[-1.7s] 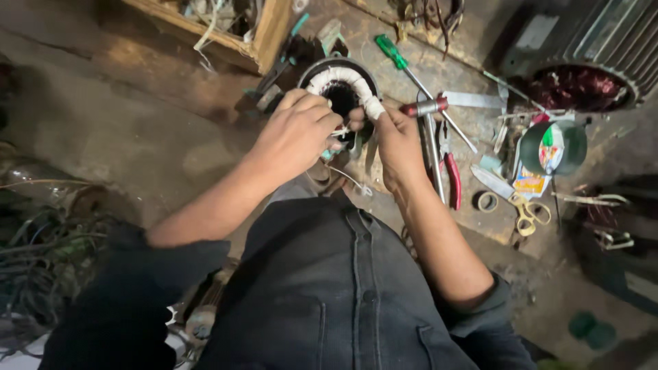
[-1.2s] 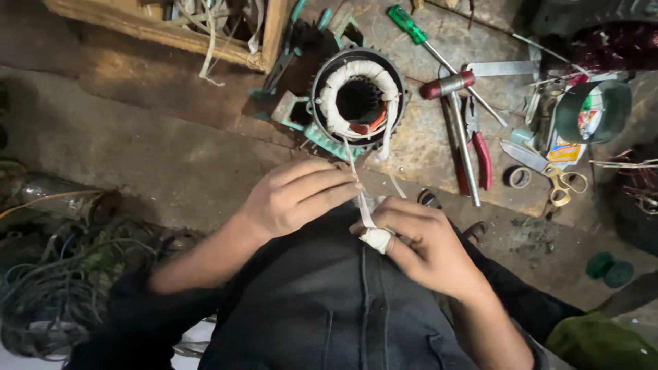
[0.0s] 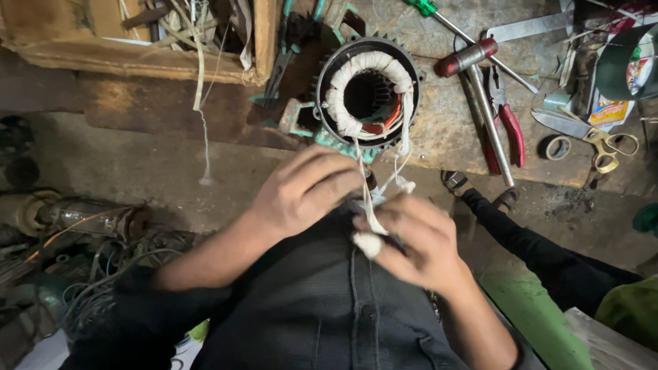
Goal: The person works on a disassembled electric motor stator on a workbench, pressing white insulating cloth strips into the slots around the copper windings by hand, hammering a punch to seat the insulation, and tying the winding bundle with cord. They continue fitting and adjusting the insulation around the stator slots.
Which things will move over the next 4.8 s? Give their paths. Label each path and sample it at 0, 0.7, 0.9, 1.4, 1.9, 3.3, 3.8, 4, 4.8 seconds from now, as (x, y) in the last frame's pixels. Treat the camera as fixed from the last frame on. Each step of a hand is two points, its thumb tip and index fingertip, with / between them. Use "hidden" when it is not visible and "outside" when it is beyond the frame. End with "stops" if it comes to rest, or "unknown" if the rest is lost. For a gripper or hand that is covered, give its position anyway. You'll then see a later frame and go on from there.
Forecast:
white cloth tape strip: (368, 206) (370, 212) (366, 212) (364, 214) (368, 213) (370, 211) (369, 212) (372, 211) (400, 185)
left hand: (348, 192)/(359, 177) (338, 171)/(352, 154) (339, 176)/(352, 162) (342, 176)/(354, 161) (341, 188)/(360, 172) (352, 164)/(363, 149) (346, 175)/(356, 162) (343, 179)/(362, 165) (351, 162)/(367, 145)
right hand: (360, 245)/(362, 221) (372, 183)/(376, 176) (377, 187)/(371, 176) (376, 189)/(369, 178) (362, 174)/(364, 158) (373, 184)/(368, 174) (367, 175)/(362, 159) (367, 176)/(372, 169) (387, 168)/(397, 164)

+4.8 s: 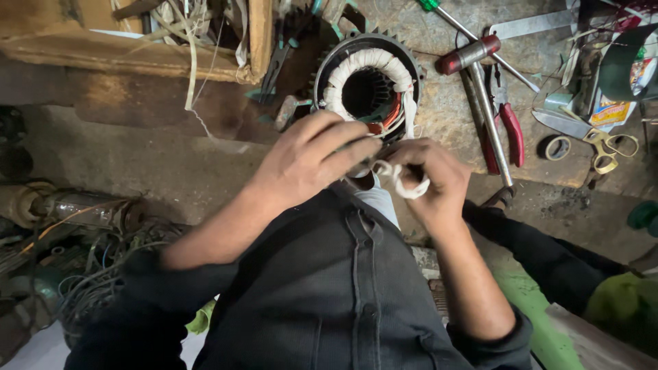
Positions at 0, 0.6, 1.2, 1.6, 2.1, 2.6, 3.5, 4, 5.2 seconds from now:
white cloth tape strip: (401, 185) (383, 136) (466, 193) (504, 168) (437, 193) (426, 147) (436, 108) (431, 104) (388, 131)
thin bent wire lacing needle: hidden hidden hidden hidden hidden (390, 109) (403, 96) (396, 107) hidden
left hand: (351, 161)/(368, 144) (364, 144)/(363, 116) (365, 128)/(367, 119) (374, 130)/(377, 118) (369, 136)/(381, 121) (363, 133)/(378, 114) (369, 140)/(375, 130) (364, 142)/(375, 133) (364, 130)/(367, 114)
right hand: (388, 167)/(398, 164) (402, 135)/(401, 121) (535, 261)/(540, 233) (626, 215)/(643, 204) (529, 157)/(511, 143) (461, 159)/(463, 128) (482, 105)/(481, 84) (471, 138)/(441, 105) (379, 88)/(367, 71)

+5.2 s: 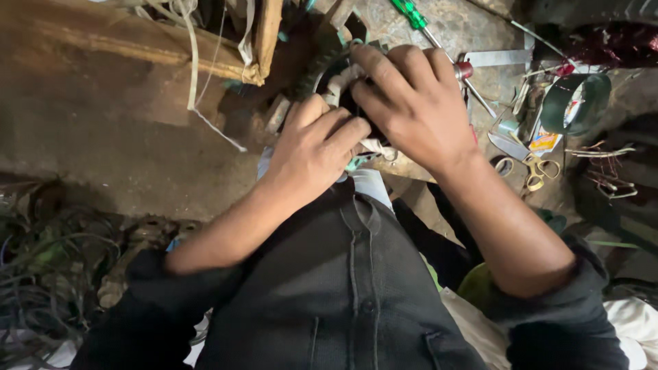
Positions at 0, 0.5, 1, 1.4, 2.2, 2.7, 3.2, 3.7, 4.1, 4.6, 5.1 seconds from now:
white cloth tape strip: (380, 148) (390, 147) (376, 147) (379, 148) (421, 91) (433, 105) (443, 97) (438, 73) (395, 142) (378, 142) (433, 72)
thin bent wire lacing needle: hidden (374, 101) hidden hidden (381, 109) (381, 105) (373, 119) (372, 102) (372, 107) (371, 99) (380, 109)
left hand: (356, 143)/(362, 130) (360, 144)/(366, 130) (360, 145)/(363, 132) (358, 144)/(362, 128) (354, 144)/(363, 127) (361, 158)/(361, 134) (355, 152)/(363, 150) (355, 152)/(366, 143) (353, 151)/(368, 137) (361, 148)/(365, 131) (353, 157)/(366, 149)
right hand: (376, 106)/(366, 88) (410, 88)/(402, 69) (375, 99)/(371, 89) (369, 103)/(370, 90) (425, 128)/(417, 98) (454, 135)/(456, 114) (414, 162)/(400, 127) (412, 137)/(400, 103) (413, 121)/(388, 90) (389, 99)/(381, 85) (421, 137)/(406, 107)

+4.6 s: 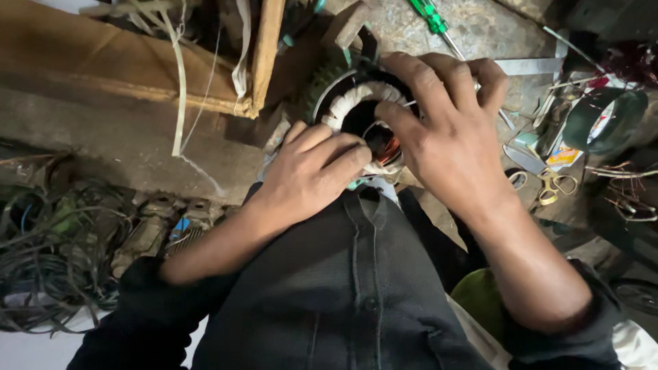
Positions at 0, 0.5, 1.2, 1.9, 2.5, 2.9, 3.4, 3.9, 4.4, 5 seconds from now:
white cloth tape strip: (380, 170) (446, 96) (436, 89) (382, 178) (393, 181) (446, 161) (374, 190) (506, 238) (438, 292) (414, 240)
thin bent wire lacing needle: (375, 125) (386, 132) (378, 137) (392, 118) (406, 100) (438, 154) (473, 215) (506, 271) (480, 344) hidden
left hand: (362, 172)/(368, 156) (354, 177)/(368, 174) (354, 173)/(368, 179) (350, 179)/(366, 161) (368, 157)/(364, 146) (391, 160)/(387, 144) (371, 170)/(396, 134) (371, 172)/(364, 156) (374, 190)/(381, 173) (392, 255)/(411, 245)
right hand: (395, 127)/(387, 112) (426, 164)/(413, 135) (422, 159)/(402, 125) (365, 128)/(375, 126) (364, 185)/(360, 172) (360, 232)/(354, 225) (385, 224)/(387, 199) (482, 253)/(453, 253) (446, 327)/(435, 309) (418, 246)/(423, 213)

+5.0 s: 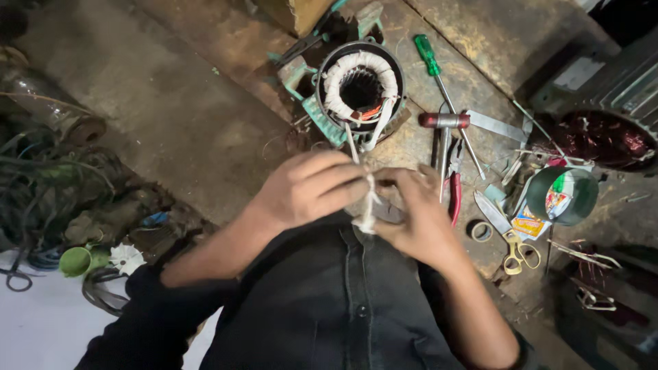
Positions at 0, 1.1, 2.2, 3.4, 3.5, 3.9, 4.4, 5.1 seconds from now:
white cloth tape strip: (367, 195) (356, 170) (351, 165) (387, 128) (392, 152) (429, 166) (404, 156) (394, 124)
thin bent wire lacing needle: hidden hidden hidden hidden hidden (592, 242) (508, 181) (426, 120)
left hand: (342, 194)/(361, 181) (326, 149)/(342, 130) (323, 142)/(333, 130) (351, 123)/(362, 97) (353, 117)/(363, 97) (355, 115)/(359, 101) (357, 106)/(362, 98) (347, 115)/(358, 104)
right hand: (370, 219)/(382, 180) (349, 164)/(358, 155) (347, 158)/(351, 144) (376, 136)/(390, 124) (399, 172)/(397, 150) (499, 249)/(507, 224) (478, 293)/(468, 263) (429, 135)/(444, 119)

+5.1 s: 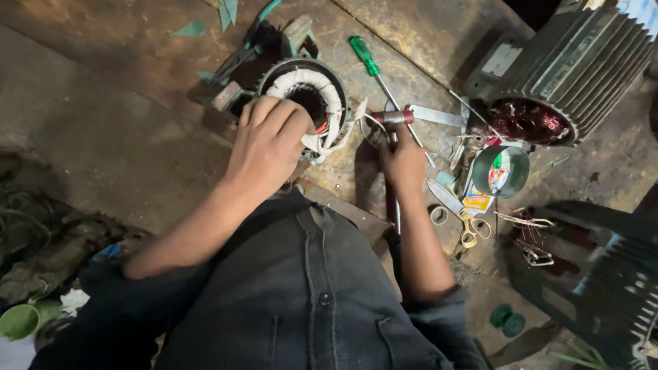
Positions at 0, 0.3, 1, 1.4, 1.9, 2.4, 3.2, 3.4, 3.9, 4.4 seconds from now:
white cloth tape strip: (344, 136) (375, 143) (346, 123) (333, 124) (321, 125) (326, 127) (320, 146) (327, 146) (363, 180) (323, 227)
thin bent wire lacing needle: (374, 122) (476, 140) (316, 109) (319, 101) (320, 101) (322, 101) (389, 221) (395, 219) (413, 215) (385, 256)
left hand: (297, 139)/(306, 129) (304, 136)/(300, 125) (299, 139)/(311, 118) (319, 136)/(296, 124) (314, 132)/(300, 119) (313, 132)/(306, 118) (316, 124)/(300, 110) (318, 117)/(302, 100) (313, 141)/(305, 128) (315, 170)/(302, 158)
right hand: (380, 137)/(392, 120) (498, 131)/(495, 119) (354, 140)/(352, 130) (383, 107)/(367, 85) (345, 77)/(322, 73) (366, 99)/(335, 87) (377, 203)/(370, 204) (341, 199)/(348, 164) (391, 183)/(375, 183) (342, 265)/(353, 252)

